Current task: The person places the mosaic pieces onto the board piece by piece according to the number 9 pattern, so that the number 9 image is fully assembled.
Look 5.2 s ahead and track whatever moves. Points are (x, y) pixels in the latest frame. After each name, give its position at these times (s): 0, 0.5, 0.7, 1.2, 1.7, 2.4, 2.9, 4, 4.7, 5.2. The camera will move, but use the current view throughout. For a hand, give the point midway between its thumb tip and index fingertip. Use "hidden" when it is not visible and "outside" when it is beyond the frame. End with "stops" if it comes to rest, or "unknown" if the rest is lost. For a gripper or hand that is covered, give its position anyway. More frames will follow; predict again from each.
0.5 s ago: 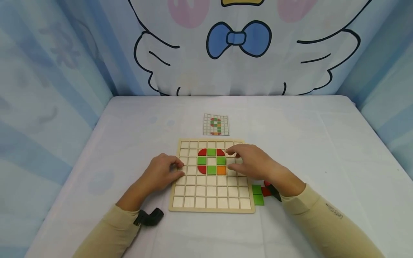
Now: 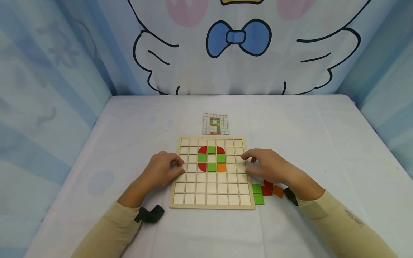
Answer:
green square tile: (257, 188) (257, 188) (257, 188) (257, 188) (257, 189) (256, 185) (255, 177) (252, 172) (233, 174) (229, 175)
right hand: (245, 164) (256, 170) (260, 173) (259, 179) (258, 181) (257, 180) (256, 176) (253, 171) (235, 172) (230, 174)

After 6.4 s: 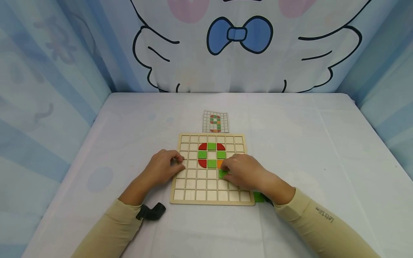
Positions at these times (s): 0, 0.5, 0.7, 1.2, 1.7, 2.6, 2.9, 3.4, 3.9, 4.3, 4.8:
right hand: (225, 173) (225, 174) (225, 174) (225, 174) (225, 172) (224, 173) (225, 172) (238, 165) (250, 171) (253, 179) (255, 183)

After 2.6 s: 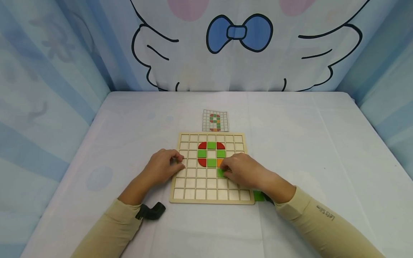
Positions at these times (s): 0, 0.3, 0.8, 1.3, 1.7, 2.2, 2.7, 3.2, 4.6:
green square tile: (259, 196) (259, 196) (259, 196) (259, 196) (259, 196) (259, 196) (259, 195) (257, 190) (256, 177)
right hand: (224, 172) (225, 171) (238, 164) (250, 170) (253, 178) (255, 182) (255, 183) (254, 182) (255, 176)

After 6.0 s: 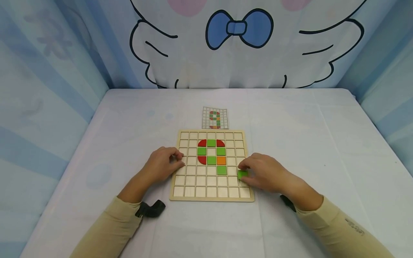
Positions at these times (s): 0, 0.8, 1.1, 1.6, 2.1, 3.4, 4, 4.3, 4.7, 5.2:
green square tile: (243, 175) (225, 177) (223, 177) stops
right hand: (243, 173) (225, 176) (223, 177) (223, 177) (223, 178) (222, 176) (221, 176) (220, 176) (222, 170) (236, 166)

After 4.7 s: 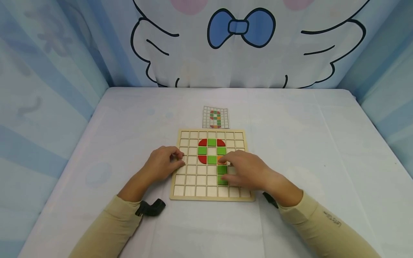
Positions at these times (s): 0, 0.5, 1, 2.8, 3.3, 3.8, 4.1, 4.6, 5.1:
red quarter-circle tile: hidden hidden (267, 187) (262, 181) (261, 180) (260, 178) (259, 177) (258, 175) (257, 174)
right hand: (223, 170) (237, 166) (251, 168) (260, 180) (259, 178) (259, 177) (258, 177) (260, 172) (260, 171)

